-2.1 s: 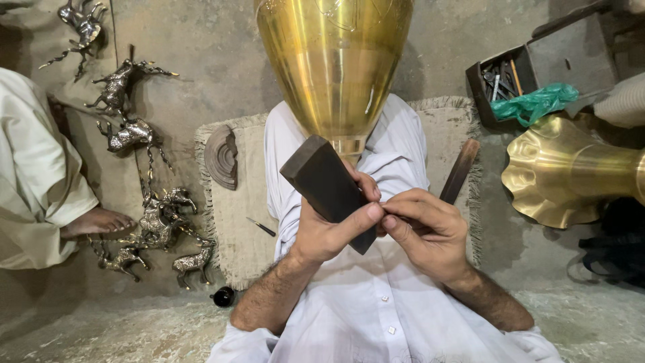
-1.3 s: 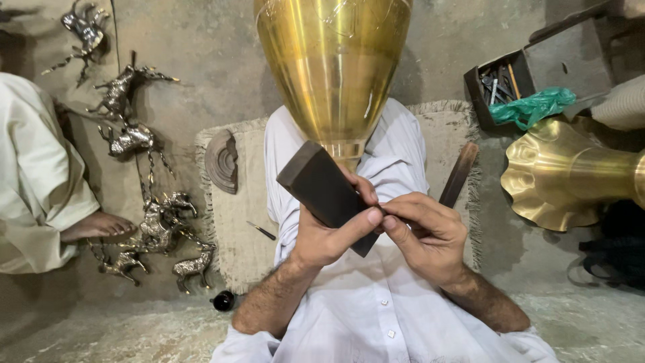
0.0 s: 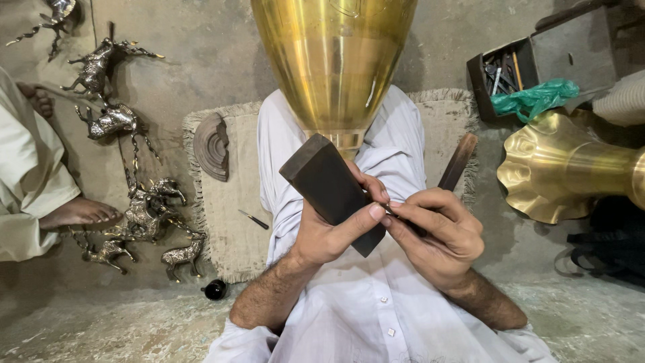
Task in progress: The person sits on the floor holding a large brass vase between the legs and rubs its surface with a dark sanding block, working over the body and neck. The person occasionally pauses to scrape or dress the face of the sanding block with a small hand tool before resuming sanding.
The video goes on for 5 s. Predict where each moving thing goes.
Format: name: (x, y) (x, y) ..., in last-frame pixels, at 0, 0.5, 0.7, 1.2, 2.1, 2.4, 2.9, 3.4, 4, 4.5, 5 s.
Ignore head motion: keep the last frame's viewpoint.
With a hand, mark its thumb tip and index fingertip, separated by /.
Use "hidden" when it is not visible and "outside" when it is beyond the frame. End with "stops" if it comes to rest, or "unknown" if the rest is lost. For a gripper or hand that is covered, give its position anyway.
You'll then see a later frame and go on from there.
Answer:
dark rectangular sanding block: (332, 192) (333, 194) (334, 194) (325, 190) (303, 177) (327, 182) (308, 161) (317, 164) (319, 166) (316, 165) (339, 177)
small metal chisel: (407, 221) (408, 220) (408, 220) (404, 203) (356, 221) (369, 180) (358, 204) (364, 182) (365, 195) (363, 197) (379, 156)
left hand: (376, 209)/(365, 184) (378, 212)/(365, 185) (380, 211)/(366, 187) (339, 188)/(348, 168) (266, 165)/(322, 154) (289, 159)/(339, 159) (284, 146)/(328, 139) (287, 141)/(333, 140) (291, 148)/(336, 146) (291, 147)/(337, 144) (303, 148)/(349, 157)
right hand: (387, 217)/(398, 201) (386, 218)/(399, 202) (386, 219)/(399, 203) (384, 201)/(387, 185) (354, 217)/(344, 201) (356, 189)/(349, 174) (354, 186)/(350, 175) (347, 174)/(343, 165) (354, 183)/(346, 166) (355, 183)/(351, 169) (357, 165)/(353, 154)

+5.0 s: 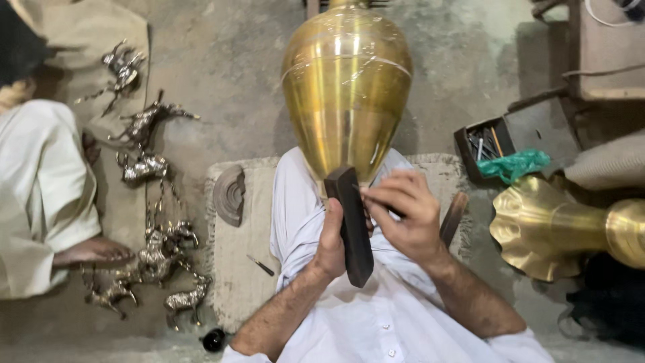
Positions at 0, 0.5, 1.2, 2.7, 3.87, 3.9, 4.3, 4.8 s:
dark rectangular sanding block: (351, 225) (331, 215) (344, 220) (332, 211) (333, 214) (339, 218) stops
small metal chisel: (386, 207) (372, 228) (378, 203) (370, 214) (372, 222) (377, 212) (379, 204) (379, 213)
left hand: (322, 198)/(359, 208) (306, 195)/(344, 195) (318, 191)/(355, 199) (312, 185)/(348, 198) (314, 190)/(348, 195) (317, 189)/(351, 197) (322, 192)/(352, 197) (318, 191)/(354, 202)
right hand: (367, 214)/(365, 204) (357, 222)/(353, 212) (364, 214)/(361, 203) (356, 213)/(355, 206) (358, 214)/(358, 206) (360, 210)/(360, 202) (362, 209)/(360, 199) (360, 214)/(360, 205)

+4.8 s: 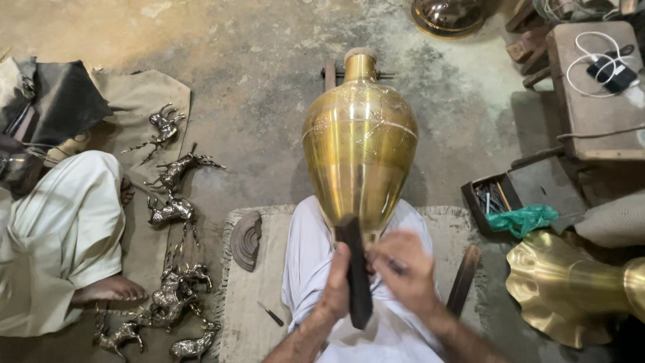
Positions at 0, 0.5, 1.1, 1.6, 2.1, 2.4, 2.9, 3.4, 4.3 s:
dark rectangular sanding block: (355, 270) (336, 260) (356, 269) (339, 258) (333, 259) (333, 258) (339, 261) (358, 268) (338, 259)
small metal chisel: (390, 263) (370, 289) (389, 247) (377, 279) (372, 281) (371, 285) (377, 274) (389, 252) (374, 274)
left hand: (333, 241)/(366, 252) (324, 242)/(355, 243) (333, 240)/(361, 245) (325, 239)/(356, 243) (320, 239)/(351, 245) (318, 240)/(351, 239) (324, 236)/(358, 248) (337, 238)/(365, 246) (320, 237)/(350, 240)
right hand: (372, 264)/(372, 255) (365, 278)/(363, 266) (373, 255)/(370, 246) (367, 269)/(363, 255) (365, 269)/(364, 261) (364, 271)/(362, 259) (365, 265)/(363, 251) (373, 259)/(371, 251) (364, 266)/(362, 256)

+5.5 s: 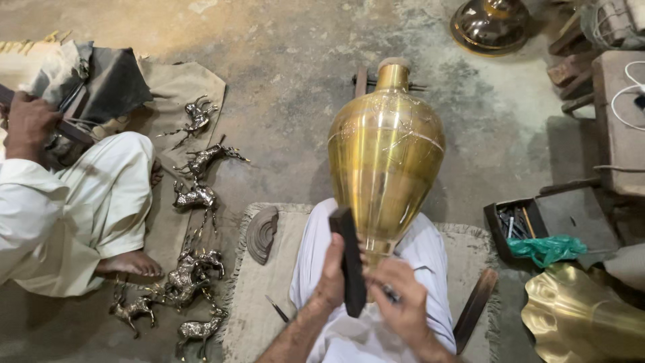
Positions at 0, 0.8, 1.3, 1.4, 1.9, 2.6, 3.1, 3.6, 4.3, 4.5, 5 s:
dark rectangular sanding block: (349, 261) (348, 261) (355, 267) (369, 277) (360, 271) (366, 276) (353, 266) (349, 261) (349, 262) (367, 278) (361, 269)
small metal chisel: (384, 288) (384, 295) (392, 285) (406, 258) (397, 274) (403, 257) (390, 283) (384, 295) (383, 297) (403, 265) (398, 273)
left hand: (335, 239)/(364, 245) (334, 241)/(366, 245) (344, 243)/(375, 253) (351, 245)/(378, 255) (345, 243)/(372, 253) (348, 247)/(374, 252) (339, 241)/(369, 254) (339, 240)/(371, 249) (336, 242)/(371, 250) (348, 246)/(375, 254) (346, 240)/(375, 254)
right hand: (376, 275)/(376, 264) (378, 280)/(378, 269) (382, 278)/(380, 263) (388, 263)/(387, 253) (384, 271)/(382, 261) (385, 262)/(385, 253) (378, 274)/(381, 260) (379, 281)/(377, 271) (378, 282)/(377, 270) (383, 269)/(384, 260) (383, 271)/(383, 258)

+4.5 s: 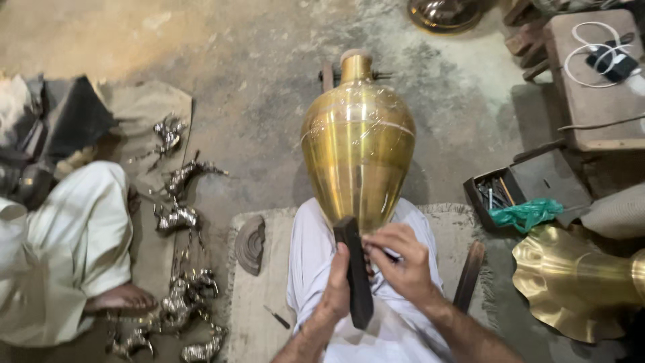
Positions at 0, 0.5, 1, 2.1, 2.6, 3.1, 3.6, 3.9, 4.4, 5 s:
dark rectangular sanding block: (355, 271) (348, 263) (336, 255) (337, 255) (342, 262) (352, 266) (341, 259) (354, 267) (333, 259) (351, 269)
small metal chisel: (386, 253) (382, 262) (372, 284) (374, 282) (378, 273) (385, 249) (377, 276) (386, 251) (371, 282) (383, 251)
left hand: (332, 243)/(360, 247) (329, 237)/(360, 246) (321, 234)/(353, 236) (319, 235)/(350, 236) (326, 237)/(355, 241) (328, 238)/(357, 244) (323, 237)/(354, 241) (331, 239)/(362, 247) (316, 238)/(349, 241) (329, 241)/(360, 252)

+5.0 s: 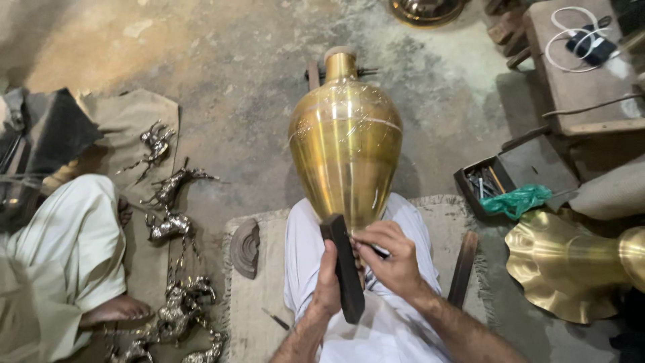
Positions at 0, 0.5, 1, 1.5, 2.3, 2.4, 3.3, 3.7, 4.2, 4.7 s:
dark rectangular sanding block: (344, 267) (339, 262) (327, 255) (336, 264) (339, 263) (344, 264) (332, 261) (331, 259) (329, 261) (349, 268)
small metal chisel: (374, 247) (373, 260) (364, 282) (370, 266) (370, 257) (374, 246) (366, 275) (366, 280) (364, 277) (376, 246)
left hand: (320, 241)/(352, 250) (318, 239)/(349, 243) (312, 236)/(343, 235) (318, 241)/(349, 244) (318, 236)/(350, 240) (319, 235)/(354, 243) (311, 239)/(344, 244) (312, 240)/(344, 241) (312, 242)/(344, 249) (326, 242)/(356, 246)
right hand: (360, 257)/(357, 246) (356, 261)/(353, 250) (358, 271)/(354, 261) (358, 263)/(356, 253) (358, 260)/(354, 251) (358, 255)/(355, 246) (355, 266)/(351, 253) (356, 267)/(354, 255) (355, 266)/(349, 256) (361, 256)/(358, 246)

